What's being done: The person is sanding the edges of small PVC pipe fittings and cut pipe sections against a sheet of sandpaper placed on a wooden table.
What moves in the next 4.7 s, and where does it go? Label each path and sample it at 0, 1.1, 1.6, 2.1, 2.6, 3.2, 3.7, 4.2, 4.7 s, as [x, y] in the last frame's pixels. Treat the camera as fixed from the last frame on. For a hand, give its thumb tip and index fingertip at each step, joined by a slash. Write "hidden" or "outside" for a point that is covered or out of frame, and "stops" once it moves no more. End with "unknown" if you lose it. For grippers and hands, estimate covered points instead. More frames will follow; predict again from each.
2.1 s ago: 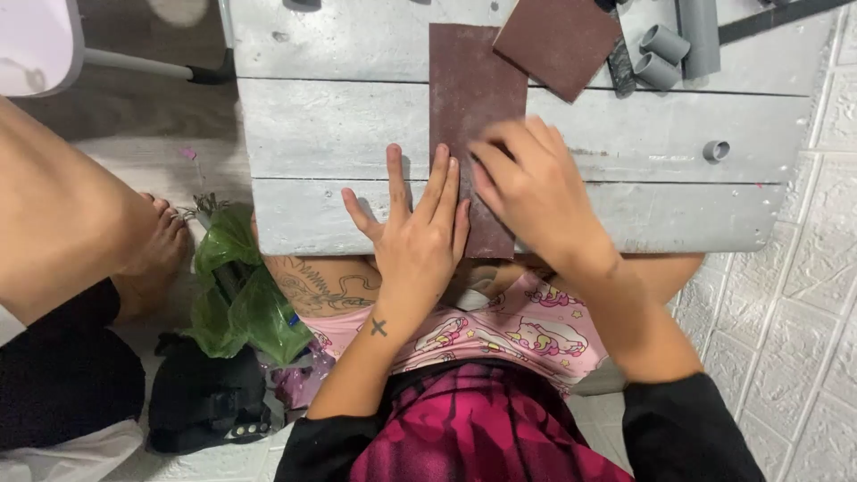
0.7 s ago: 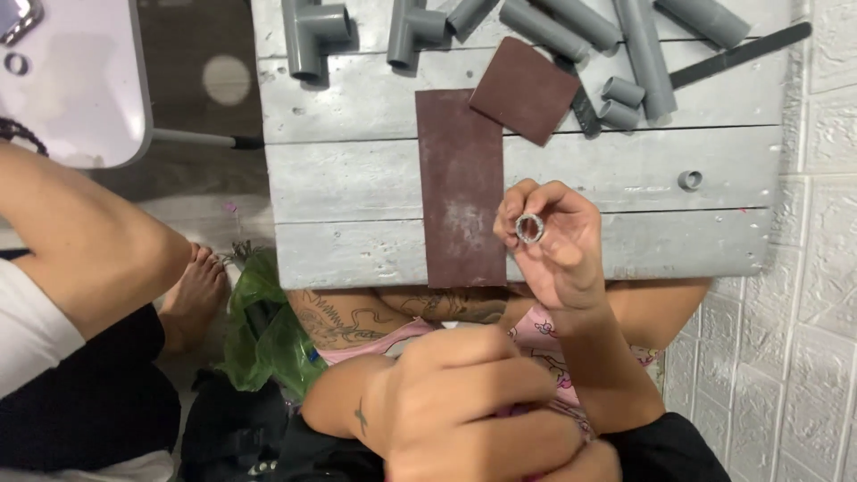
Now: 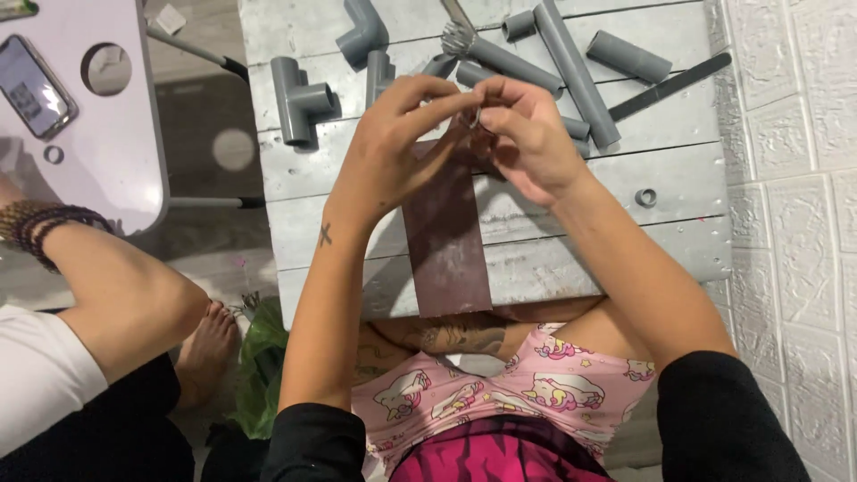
small gray PVC ring: [475, 116] [437, 89] [439, 81] [458, 90] [469, 96] [478, 93] [488, 78] [479, 92] [492, 88]
small square brown sandpaper: [485, 138] [485, 98] [465, 98] [463, 91] [468, 106] [463, 86] [468, 91] [465, 79] [475, 89]
left hand: [462, 127]/[479, 94] [443, 109]/[435, 78] [443, 96]/[438, 68] [456, 105]/[455, 82] [469, 109]/[472, 85] [450, 97]/[467, 71] [456, 99]/[469, 66] [455, 112]/[460, 49] [461, 113]/[472, 61]
right hand: [486, 121]/[475, 99] [484, 93]/[481, 66] [468, 120]/[464, 65] [471, 114]/[451, 89] [476, 109]/[472, 38] [475, 89]/[472, 66] [489, 86]/[491, 78] [482, 100]/[481, 77] [491, 96]/[490, 77]

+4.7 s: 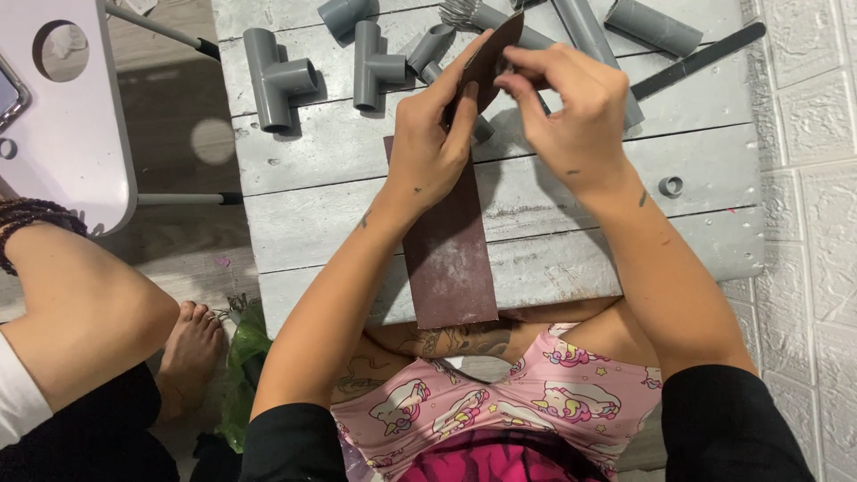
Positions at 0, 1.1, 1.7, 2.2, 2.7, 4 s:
small gray PVC ring: [505, 68] [492, 61] [484, 69] [496, 56] [471, 83] [492, 74]
small square brown sandpaper: [486, 70] [476, 76] [476, 77] [482, 88] [476, 78] [488, 128]
left hand: [471, 97]/[484, 38] [461, 84]/[478, 54] [464, 86]/[483, 55] [465, 91]/[486, 64] [457, 86]/[478, 57] outside
right hand: [504, 78]/[503, 55] [509, 78]/[489, 72] [493, 84]/[484, 80] [501, 74]/[497, 68] [483, 100]/[473, 94] [495, 87]/[493, 87]

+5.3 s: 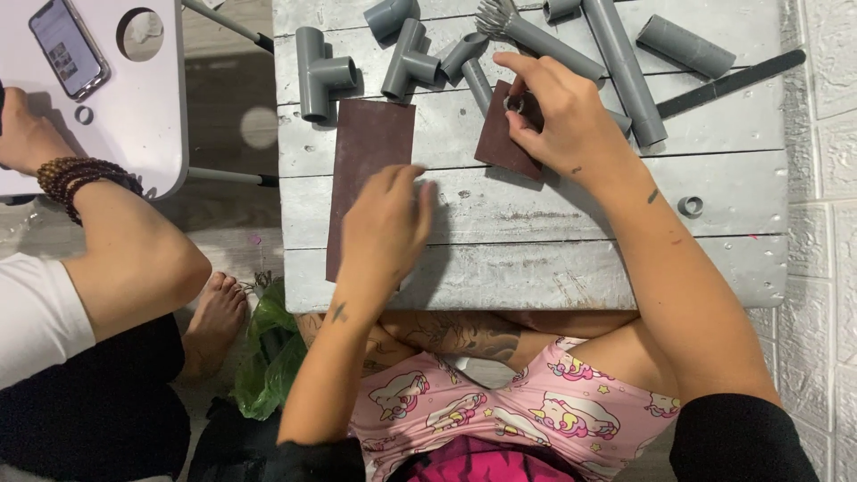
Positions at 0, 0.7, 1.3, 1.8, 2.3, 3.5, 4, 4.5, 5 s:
small gray PVC ring: [513, 104] [507, 91] [509, 85] [508, 82] [498, 94] [474, 118] [474, 121] [471, 145] [473, 145]
long brown sandpaper sheet: [367, 185] [344, 183] stops
small square brown sandpaper: [508, 134] [478, 96] [489, 89] [484, 88] [490, 99] [465, 151] [460, 144] stops
left hand: [429, 183]/[419, 168] [474, 119]/[466, 98] [485, 122]/[479, 94] [480, 115]/[473, 86] [488, 127]/[484, 95] [472, 127]/[472, 126] [458, 122]/[458, 128] [249, 50]/[306, 54] [449, 146]/[434, 150]
right hand: [514, 113]/[498, 58] [508, 104]/[503, 77] [516, 101]/[525, 70] [511, 94]/[509, 84] [504, 119]/[501, 107] [478, 133]/[476, 115] [472, 127]/[472, 105] [482, 154]/[464, 134] [488, 148]/[477, 136]

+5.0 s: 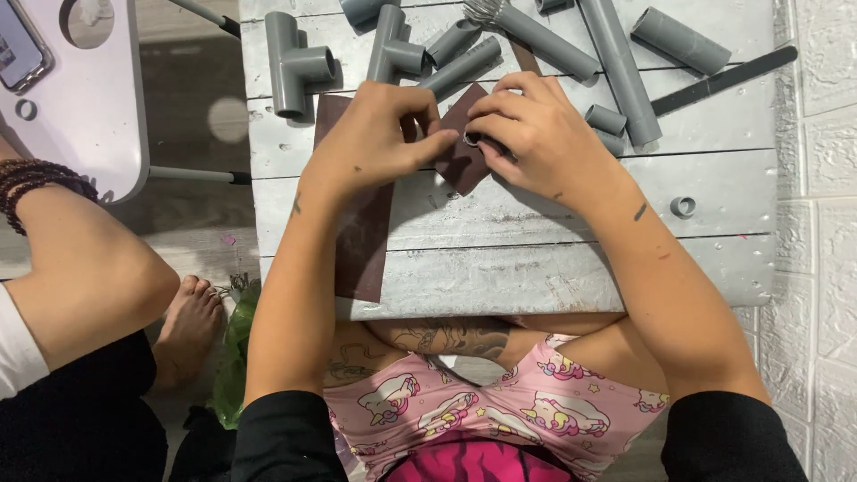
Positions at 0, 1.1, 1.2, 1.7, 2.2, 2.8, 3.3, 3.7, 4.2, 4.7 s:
small gray PVC ring: [471, 138] [464, 149] [466, 148] [474, 143] [478, 118] [483, 110] [482, 114] [476, 120] [468, 135] [467, 137]
left hand: [447, 141]/[430, 145] [444, 164]/[446, 145] [444, 167]/[447, 142] [442, 167]/[447, 144] [444, 167]/[448, 146] [472, 126]/[470, 101] [463, 124]/[463, 97] [460, 136]/[466, 91] [462, 142]/[453, 88] [443, 138]/[449, 78]
right hand: [487, 142]/[476, 128] [484, 159]/[467, 150] [481, 147]/[467, 137] [487, 148]/[482, 144] [486, 121]/[483, 116] [488, 132]/[489, 119] [484, 137]/[488, 124] [479, 138]/[484, 134] [473, 153]/[475, 147] [467, 151]/[475, 151]

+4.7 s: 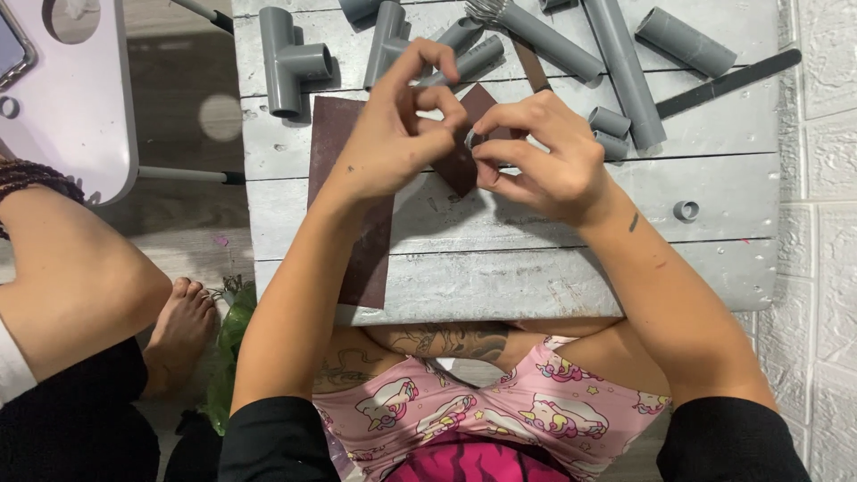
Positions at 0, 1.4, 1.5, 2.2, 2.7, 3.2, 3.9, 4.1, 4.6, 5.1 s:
left hand: [448, 140]/[456, 78] [471, 153]/[463, 163] [473, 153]/[467, 165] [440, 108]/[450, 80] [443, 162]/[451, 116] [444, 162]/[445, 103] [446, 163]/[448, 104] [446, 164]/[448, 105] [443, 160]/[448, 102] [478, 144]/[489, 141]
right hand: [472, 154]/[481, 154] [469, 165]/[481, 162] [470, 166]/[484, 165] [479, 159]/[475, 151] [483, 162]/[485, 157] [500, 137]/[497, 127] [487, 156]/[476, 136] stops

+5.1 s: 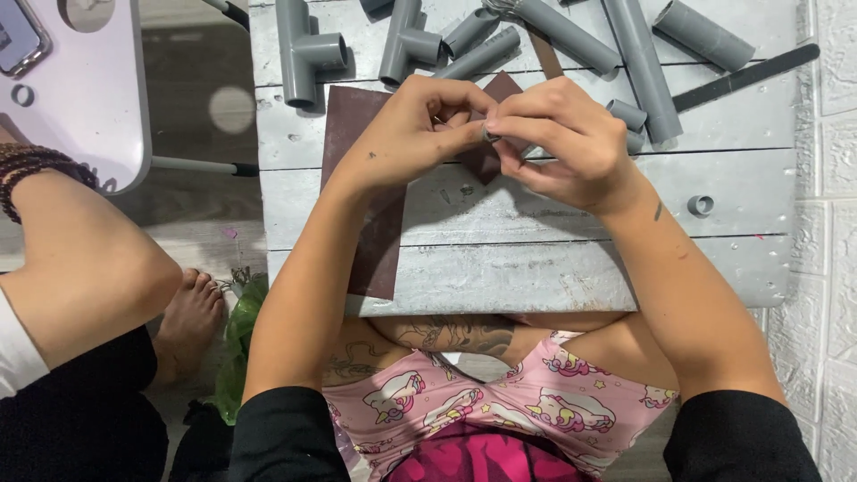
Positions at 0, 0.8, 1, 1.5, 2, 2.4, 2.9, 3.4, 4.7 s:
left hand: [489, 136]/[500, 134] [484, 130]/[484, 134] [480, 134]/[487, 138] [263, 0]/[300, 35] [377, 25]/outside [465, 152]/[465, 99] [463, 154]/[466, 103] [474, 175]/[466, 104] [470, 176]/[472, 105]
right hand: [498, 144]/[491, 129] [494, 144]/[492, 131] [490, 128]/[487, 136] [499, 136]/[481, 112] [501, 139]/[487, 127] [510, 135]/[494, 125] [515, 130]/[495, 119] [514, 133]/[493, 123] [505, 128]/[486, 115]

